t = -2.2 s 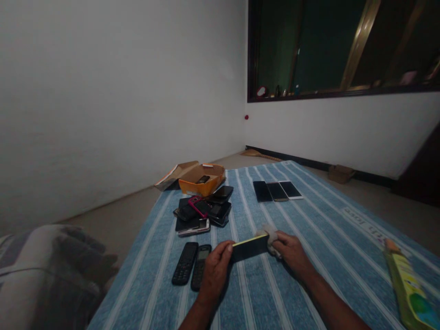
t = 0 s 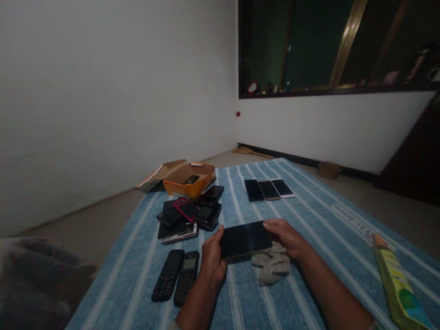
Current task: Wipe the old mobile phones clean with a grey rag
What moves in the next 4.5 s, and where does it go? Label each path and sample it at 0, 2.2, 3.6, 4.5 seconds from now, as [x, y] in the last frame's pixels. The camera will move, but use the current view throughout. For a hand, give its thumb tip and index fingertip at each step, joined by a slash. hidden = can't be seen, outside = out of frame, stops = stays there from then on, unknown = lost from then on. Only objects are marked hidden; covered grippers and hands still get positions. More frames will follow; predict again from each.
grey rag: [272, 264] [264, 252] [256, 252] [257, 249]
yellow-edged smartphone: [245, 240] hidden [270, 190] [270, 190]
left hand: [225, 227]/[229, 230] [262, 266]/[267, 266] [255, 245]/[258, 244] [252, 241]/[253, 239]

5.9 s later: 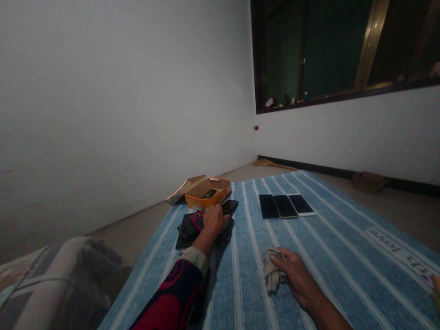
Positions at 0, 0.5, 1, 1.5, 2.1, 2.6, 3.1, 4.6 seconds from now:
large cracked black smartphone: hidden hidden [221, 223] [224, 222] [253, 241] [250, 244] [245, 249] [258, 260]
left hand: [227, 216]/[220, 212] [226, 212]/[222, 208] [225, 211]/[222, 206] [217, 238]/[215, 213] [248, 260]/[237, 242] [238, 253]/[255, 255] [234, 258]/[251, 261] [254, 278]/[246, 261]
right hand: [270, 255]/[266, 257] [269, 256]/[266, 258] [270, 256]/[267, 257] [270, 257]/[267, 259] [271, 257]/[270, 259] [272, 258]/[268, 257] [272, 258]/[269, 258] [278, 252]/[275, 252]

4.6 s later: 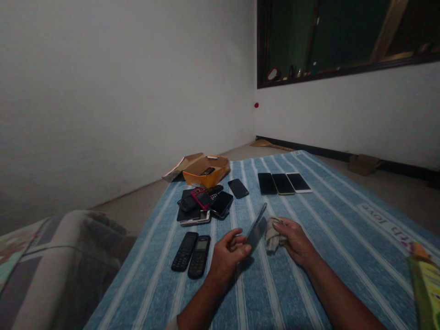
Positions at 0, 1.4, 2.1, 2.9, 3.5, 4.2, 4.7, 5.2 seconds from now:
grey rag: [273, 235] [285, 222] [285, 222] [285, 216] [268, 232] [269, 241] [273, 240] [253, 255]
large cracked black smartphone: [254, 230] [249, 225] [242, 225] [265, 246] [259, 253] [262, 252] [261, 252] [266, 250]
left hand: [250, 245]/[242, 231] [242, 234]/[238, 230] [234, 230]/[239, 232] [260, 270]/[251, 232] [251, 277]/[243, 244] [246, 277]/[242, 244] stops
right hand: [273, 223]/[270, 224] [286, 212]/[285, 210] [285, 212]/[283, 212] [285, 216]/[280, 208] [277, 240]/[263, 230] [279, 255]/[265, 245] [282, 254]/[269, 242] [257, 274]/[247, 268]

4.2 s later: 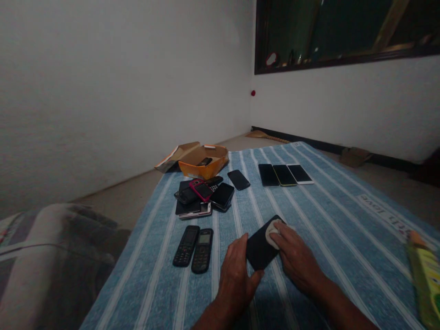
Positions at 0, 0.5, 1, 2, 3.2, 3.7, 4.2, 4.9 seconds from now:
grey rag: [273, 233] [277, 231] [258, 247] [258, 252] [256, 246] stops
rounded dark blue smartphone: [239, 180] [239, 180] [239, 180] [239, 180] [248, 178] [248, 179] [249, 180] [244, 164]
left hand: [251, 268]/[247, 237] [251, 270]/[247, 237] [252, 268]/[247, 239] [250, 266]/[254, 244] [243, 186]/[245, 177] [246, 181]/[246, 176] [250, 181]/[249, 177] [238, 152]/[252, 164]
right hand: [284, 246]/[269, 236] [286, 245]/[273, 234] [263, 266]/[252, 260] [269, 261]/[254, 246] [260, 251]/[251, 246] stops

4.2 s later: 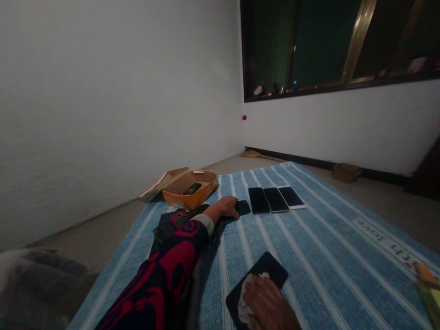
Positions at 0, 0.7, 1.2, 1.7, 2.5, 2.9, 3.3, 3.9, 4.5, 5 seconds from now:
rounded dark blue smartphone: [241, 208] [232, 193] [233, 196] [242, 216] [240, 217] [237, 226] stops
small black smartphone: [208, 230] [208, 230] [208, 230] [208, 230] [208, 230] [208, 230] [208, 230] [210, 229] [207, 213] [207, 215]
left hand: [242, 209]/[241, 205] [225, 181]/[242, 192] [226, 183]/[245, 195] [246, 227]/[237, 207] [245, 224]/[236, 205] [240, 260]/[240, 242] [235, 297]/[236, 276] [213, 244]/[207, 230] [199, 222]/[209, 221] [196, 225]/[212, 222]
right hand: [254, 307]/[242, 298] [256, 307]/[241, 299] [257, 308]/[241, 299] [259, 315]/[242, 300] [260, 315]/[243, 300] stops

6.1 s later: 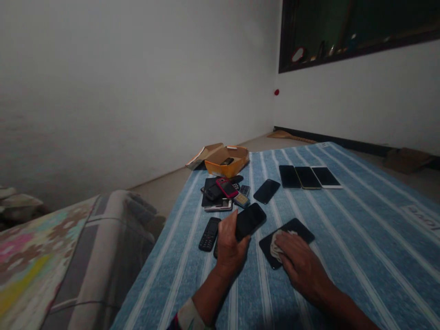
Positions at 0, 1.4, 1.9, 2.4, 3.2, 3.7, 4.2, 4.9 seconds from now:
grey rag: [278, 244] [277, 245] [277, 246] [277, 245] [277, 245] [277, 243] [279, 239] [286, 237]
left hand: [244, 235]/[237, 210] [251, 239]/[241, 210] [254, 237]/[243, 212] [249, 231]/[246, 212] [258, 251]/[261, 237] [263, 252]/[262, 237] [262, 251]/[261, 236] [225, 209]/[227, 197]
right hand: [286, 254]/[272, 242] [285, 255]/[272, 243] [284, 256]/[273, 244] [284, 256]/[273, 243] [285, 256]/[272, 243] [286, 254]/[271, 241] [287, 251]/[274, 238] [293, 246]/[283, 234]

